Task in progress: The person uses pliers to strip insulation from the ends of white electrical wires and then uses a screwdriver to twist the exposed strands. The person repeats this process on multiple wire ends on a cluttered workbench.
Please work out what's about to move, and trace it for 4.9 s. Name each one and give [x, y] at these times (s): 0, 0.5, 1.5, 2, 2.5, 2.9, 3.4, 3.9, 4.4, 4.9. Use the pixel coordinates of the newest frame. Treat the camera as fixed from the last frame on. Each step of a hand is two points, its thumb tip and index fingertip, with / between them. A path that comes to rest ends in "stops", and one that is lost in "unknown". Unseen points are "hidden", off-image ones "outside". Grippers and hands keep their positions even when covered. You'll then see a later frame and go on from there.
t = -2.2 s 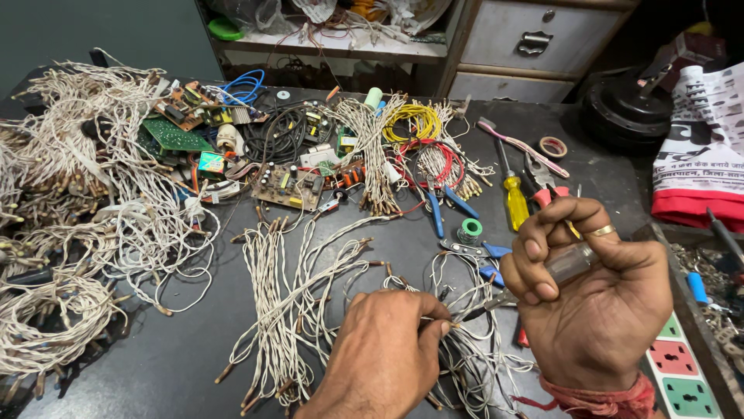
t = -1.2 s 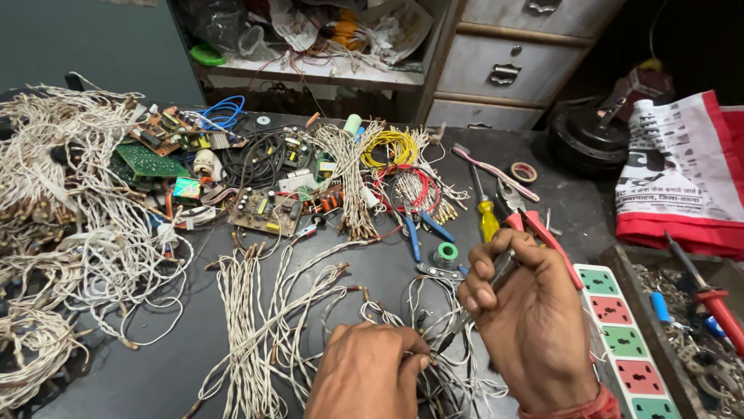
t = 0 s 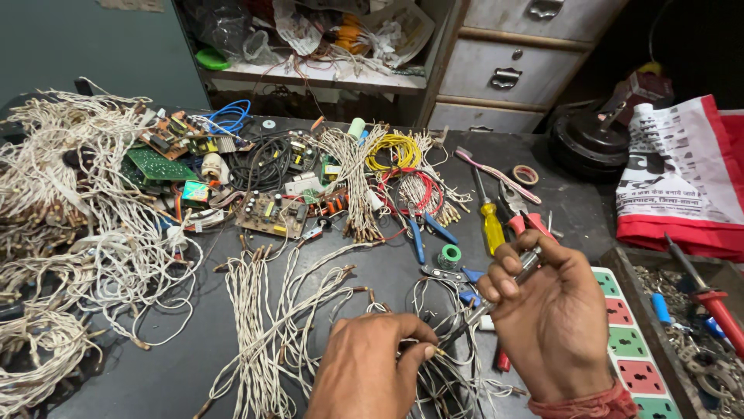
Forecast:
clear-handled screwdriver: [498, 296] [490, 288] [501, 289] [502, 289] [506, 289] [503, 290] [500, 291] [494, 282] [482, 280] [476, 279]
white twisted wire with brass tip: [437, 351] [425, 341] [438, 339] [441, 342] [440, 343] [439, 344] [441, 347] [432, 345] [422, 344] [419, 340]
left hand: [428, 353]/[430, 339] [419, 343]/[422, 329] [431, 341]/[439, 322] [434, 346]/[438, 328] [433, 344]/[439, 327] [431, 345]/[440, 329] [433, 348]/[437, 335] [425, 349]/[427, 339] [413, 349]/[417, 337] [409, 345]/[412, 337]
right hand: [550, 239]/[529, 244] [551, 234]/[526, 240] [544, 237]/[531, 240] [557, 231]/[538, 235] [567, 227]/[549, 239] [565, 228]/[546, 242] [555, 228]/[537, 240] [540, 230]/[519, 241] [523, 231]/[500, 243] [518, 232]/[490, 239]

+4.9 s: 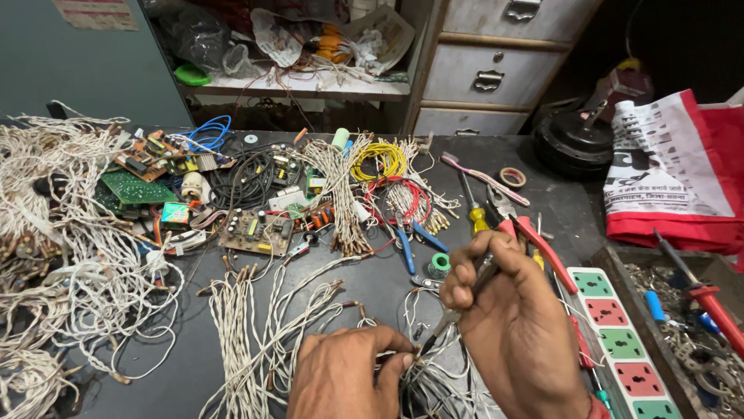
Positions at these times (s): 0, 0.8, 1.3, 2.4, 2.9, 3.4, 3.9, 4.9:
clear-handled screwdriver: [467, 294] [474, 296] [475, 298] [482, 296] [475, 305] [458, 315] [433, 329] [518, 330]
white twisted wire with brass tip: [414, 357] [418, 362] [420, 363] [371, 303] [376, 311] [355, 299] [375, 302] [434, 333]
left hand: [404, 364]/[407, 355] [406, 369]/[412, 353] [412, 368]/[417, 349] [390, 299]/[382, 293] [397, 309]/[386, 296] [382, 289]/[383, 277] [386, 292]/[387, 282] [398, 387]/[405, 349]
right hand: [508, 244]/[480, 252] [517, 241]/[496, 252] [517, 244]/[495, 252] [428, 303]/[425, 291] [428, 312]/[419, 304] [405, 324]/[402, 304] [385, 330]/[378, 320] [463, 351]/[464, 339]

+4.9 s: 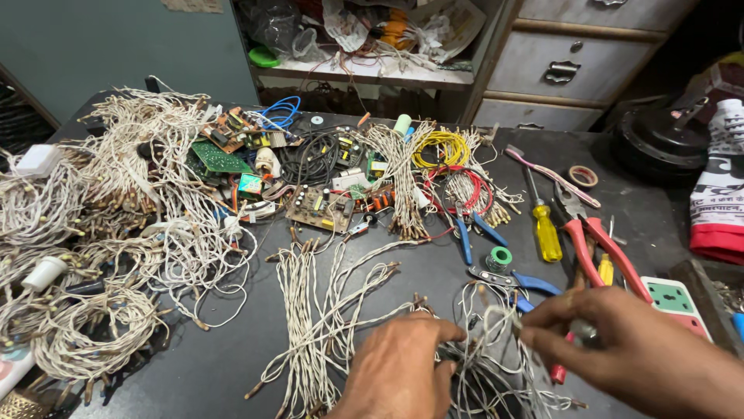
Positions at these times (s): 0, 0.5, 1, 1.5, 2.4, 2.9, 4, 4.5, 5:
clear-handled screwdriver: [584, 332] [556, 329] [531, 326] [507, 324] [550, 297] stops
thin wire with brass tip: hidden hidden hidden hidden [444, 295] [448, 289] [463, 287] stops
left hand: [451, 371]/[459, 335] [431, 360]/[459, 335] [497, 387]/[463, 348] [483, 372]/[478, 372] [450, 302]/[447, 288] [459, 296]/[454, 281] [459, 296]/[460, 282] [458, 297]/[464, 285] [455, 294]/[467, 289]
right hand: [520, 345]/[520, 334] [611, 279]/[617, 275] [445, 349]/[468, 358] [468, 327]/[472, 314] [480, 293]/[469, 273] [486, 290]/[491, 280] [495, 284]/[494, 285] [497, 286]/[498, 288] [499, 290]/[504, 287]

